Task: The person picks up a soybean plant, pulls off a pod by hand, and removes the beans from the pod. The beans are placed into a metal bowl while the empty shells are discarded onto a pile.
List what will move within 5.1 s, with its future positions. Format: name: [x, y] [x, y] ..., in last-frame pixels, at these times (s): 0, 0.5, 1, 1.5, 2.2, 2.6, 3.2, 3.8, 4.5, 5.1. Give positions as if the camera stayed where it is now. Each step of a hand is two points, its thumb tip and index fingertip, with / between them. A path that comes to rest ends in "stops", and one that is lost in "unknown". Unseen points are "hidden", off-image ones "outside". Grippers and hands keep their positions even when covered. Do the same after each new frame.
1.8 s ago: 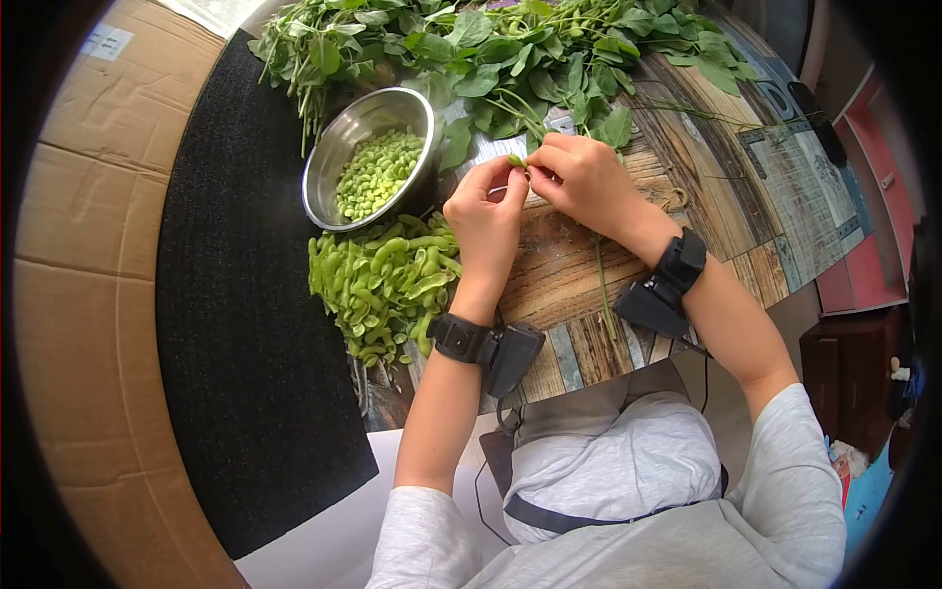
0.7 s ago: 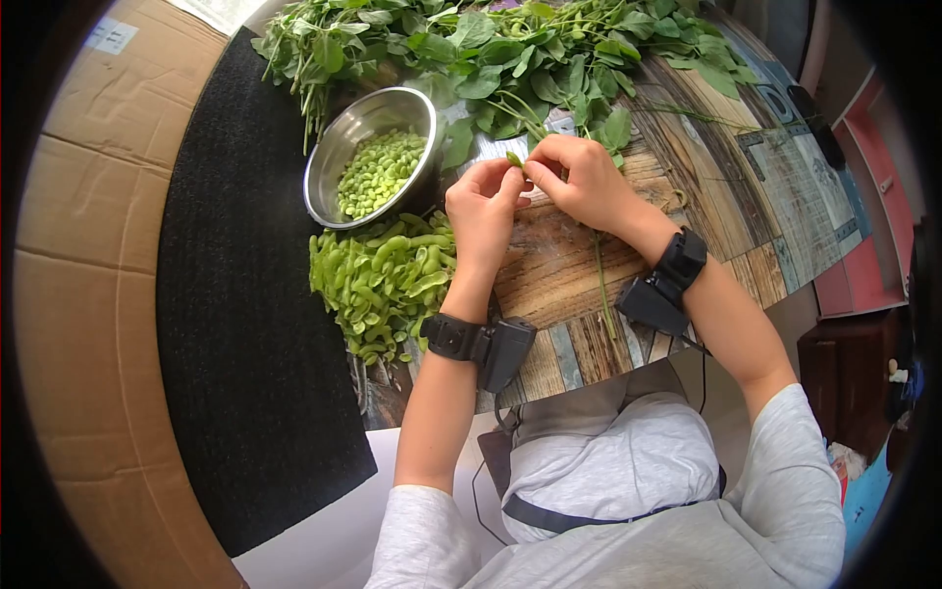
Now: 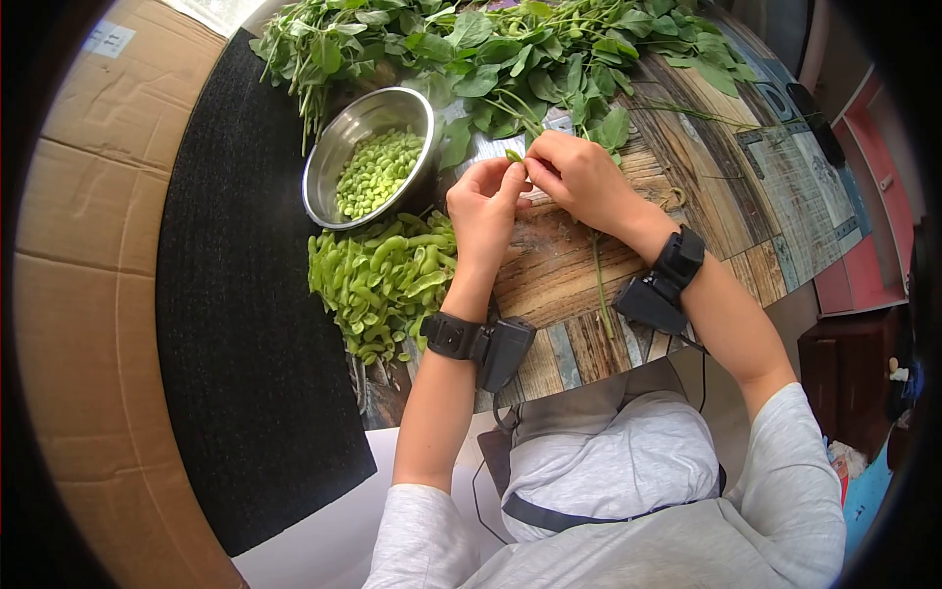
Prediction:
left hand: [516, 166]/[517, 164] [511, 163]/[515, 160] [501, 158]/[512, 157] [512, 162]/[520, 161] [515, 163]/[521, 162] [504, 160]/[513, 160] [504, 159]/[513, 160] [506, 160]/[514, 163] [504, 157]/[514, 163] [518, 166]/[495, 150]
right hand: [530, 165]/[538, 162] [531, 162]/[536, 166] [531, 153]/[531, 159] [537, 153]/[522, 148] [522, 171]/[509, 152] [528, 163]/[534, 153] [537, 153]/[523, 144] [538, 162]/[519, 146] [528, 172]/[523, 157] [536, 173]/[536, 158]

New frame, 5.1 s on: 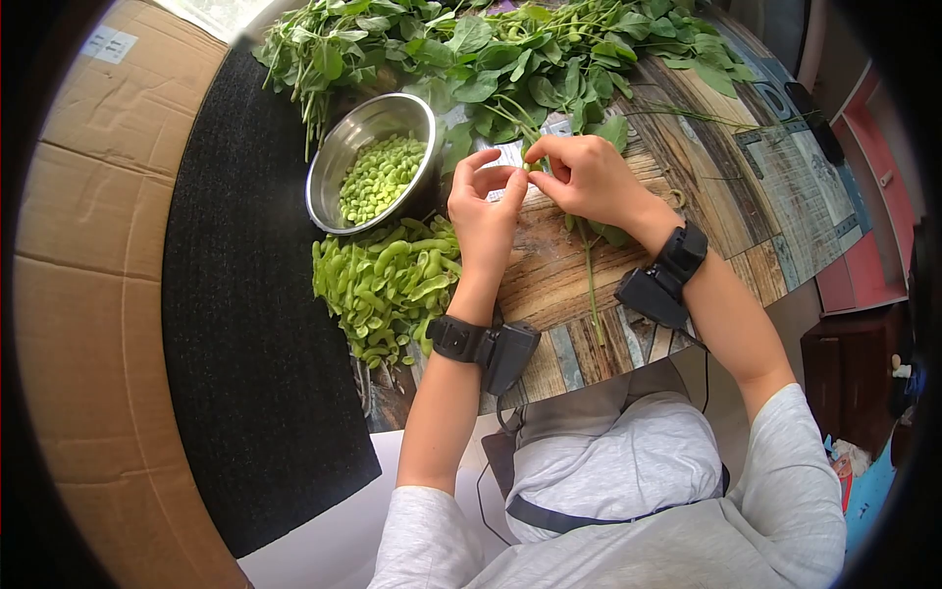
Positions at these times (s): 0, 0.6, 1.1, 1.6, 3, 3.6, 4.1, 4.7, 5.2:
green soybean pod: [527, 159] [529, 160] [524, 167] [526, 167] [530, 171] [521, 167] [519, 160] [484, 156] [523, 159]
left hand: [519, 170]/[496, 154] [524, 173]/[501, 152] [515, 177]/[499, 159] [515, 179]/[499, 163] [518, 177]/[505, 162] [517, 171]/[511, 152] [516, 170]/[509, 157] [485, 166]/[469, 157] [520, 177]/[507, 154]
right hand: [536, 178]/[536, 162] [535, 171]/[540, 160] [534, 178]/[538, 168] [528, 187]/[538, 171] [534, 169]/[541, 168] [531, 162]/[529, 160] [549, 95]/[544, 119] [374, 133]/[391, 98] [454, 109]/[473, 122]

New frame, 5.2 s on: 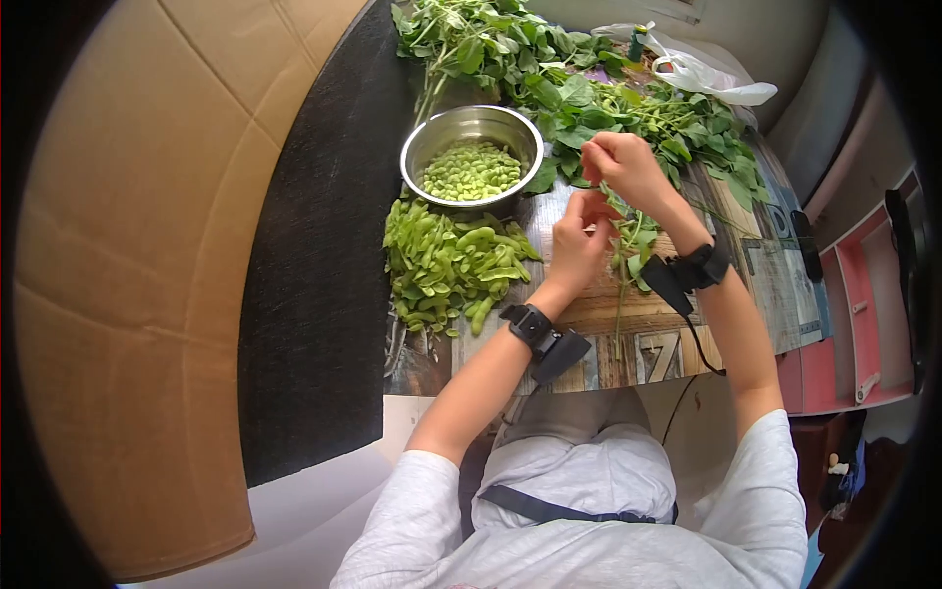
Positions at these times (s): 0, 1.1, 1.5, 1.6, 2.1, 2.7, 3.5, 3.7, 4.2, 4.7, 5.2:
green soybean pod: [612, 205] [575, 247] hidden hidden hidden hidden hidden hidden hidden hidden hidden
leafy soybean stalk with pods: [627, 239] [627, 239] [627, 239] [627, 239] [627, 239] [671, 224] [634, 218] stops
left hand: [606, 216]/[602, 197] [595, 223]/[597, 223] [616, 232]/[610, 224] [619, 236]/[612, 224] [607, 212]/[599, 230] [608, 227]/[605, 201] [609, 229]/[605, 204] [612, 229]/[603, 201] [604, 221]/[591, 195] [608, 218]/[598, 191] [598, 218]/[597, 203]
right hand: [585, 150]/[588, 165] [579, 256]/[573, 245] [528, 283]/[538, 257] [538, 288]/[562, 264] [636, 206]/[641, 208] [632, 248]/[639, 227] [636, 225]/[623, 199] [630, 223]/[620, 198] [638, 211]/[631, 193] [626, 220]/[617, 204] [629, 231]/[630, 222]

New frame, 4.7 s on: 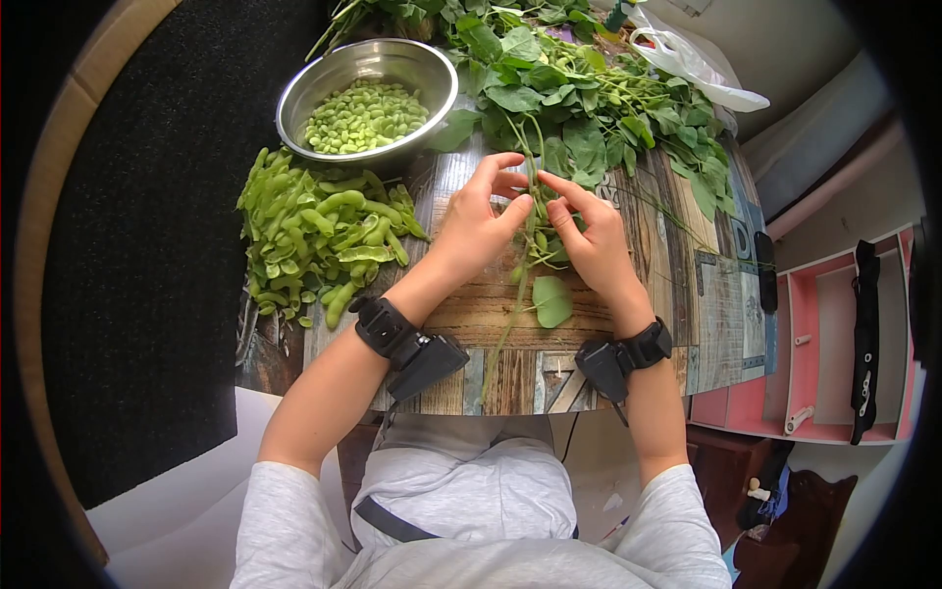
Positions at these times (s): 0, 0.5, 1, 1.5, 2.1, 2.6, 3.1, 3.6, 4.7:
leafy soybean stalk with pods: [536, 221] [531, 221] [530, 221] [546, 207] [543, 189] [541, 183] [524, 174] [550, 190] [563, 219]
green soybean pod: [517, 274] [517, 274] [517, 274] hidden hidden hidden hidden [560, 229] [548, 220]
left hand: [527, 198]/[520, 160] [514, 195]/[517, 175] [520, 199]/[517, 185] [546, 227]/[531, 179] [527, 210]/[519, 170] [528, 198]/[517, 164] [528, 198]/[534, 182] [541, 211]/[534, 182] [533, 200]/[538, 191]
right hand: [552, 204]/[544, 181] [554, 219]/[558, 208] [542, 245]/[556, 231] [572, 210]/[573, 199] [593, 195]/[599, 171] [626, 189]/[643, 160] [575, 191]/[563, 188] [672, 177]/[664, 165] [584, 197]/[588, 184]

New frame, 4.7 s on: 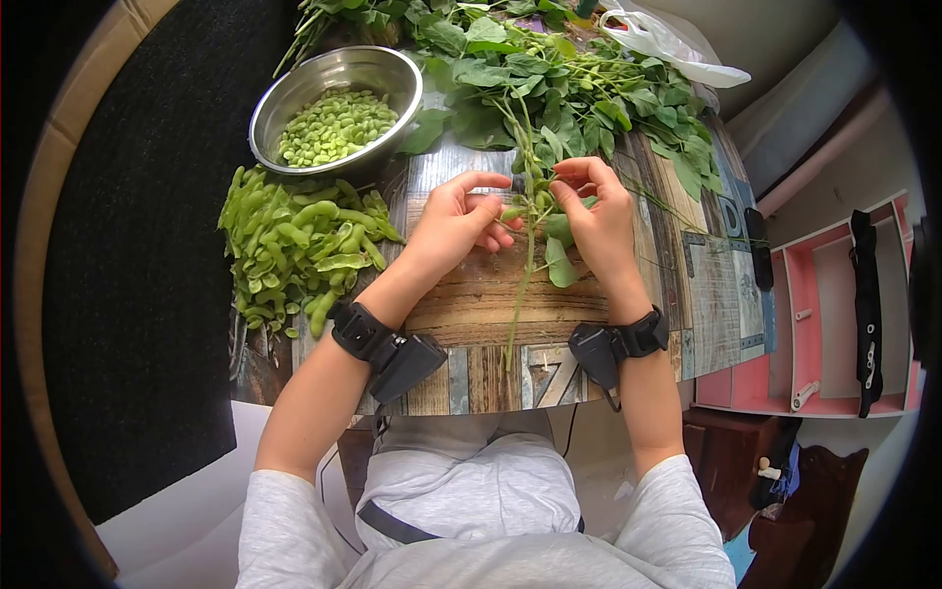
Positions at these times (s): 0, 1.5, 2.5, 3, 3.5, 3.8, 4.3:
leafy soybean stalk with pods: [536, 211] [524, 223] [527, 223] [513, 235] stops
green soybean pod: [511, 214] [507, 210] [504, 199] [496, 181] [507, 191] [511, 193] [509, 199]
left hand: [504, 194]/[510, 184] [504, 203]/[498, 223] [500, 194]/[503, 194] [487, 177]/[494, 178] [502, 188]/[503, 186] [501, 195]/[500, 194] [500, 203]/[501, 196]
right hand: [556, 186]/[560, 172] [517, 218]/[527, 216] [518, 205]/[530, 203] [514, 214]/[519, 208] [516, 204]/[518, 194] [519, 207]/[518, 198] [519, 212]/[521, 204]

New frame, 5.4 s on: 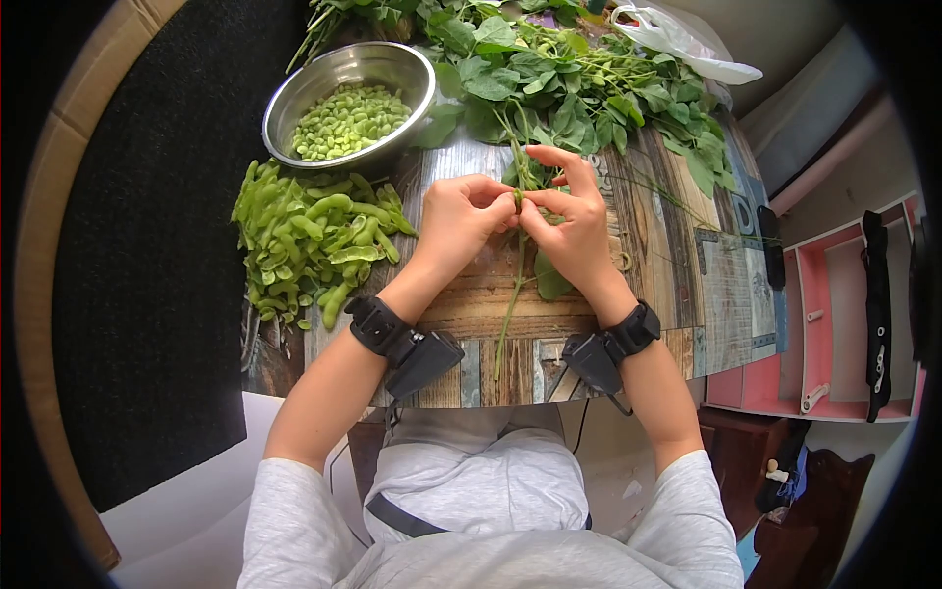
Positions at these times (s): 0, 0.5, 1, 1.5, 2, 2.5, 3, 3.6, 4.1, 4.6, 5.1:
green soybean pod: [518, 199] [519, 196] [529, 190] [529, 188] [521, 179] [522, 180] [523, 182] [523, 183] [520, 188] [524, 192] [528, 192]
left hand: [510, 200]/[513, 196] [510, 200]/[511, 194] [520, 194]/[525, 191] [521, 191]/[515, 174] [513, 184]/[509, 178] [518, 190]/[527, 198] [518, 197]/[526, 200] [516, 194]/[520, 197] [509, 196]/[515, 197] [508, 198]/[519, 203] [514, 196]/[527, 208]
right hand: [529, 206]/[528, 202] [527, 206]/[528, 200] [538, 194]/[538, 190] [535, 192]/[544, 187] [524, 198]/[529, 184] [533, 191]/[543, 182] [534, 192]/[545, 182] [533, 191]/[544, 185] [536, 194]/[538, 185] [538, 190]/[534, 194] [541, 191]/[531, 195]

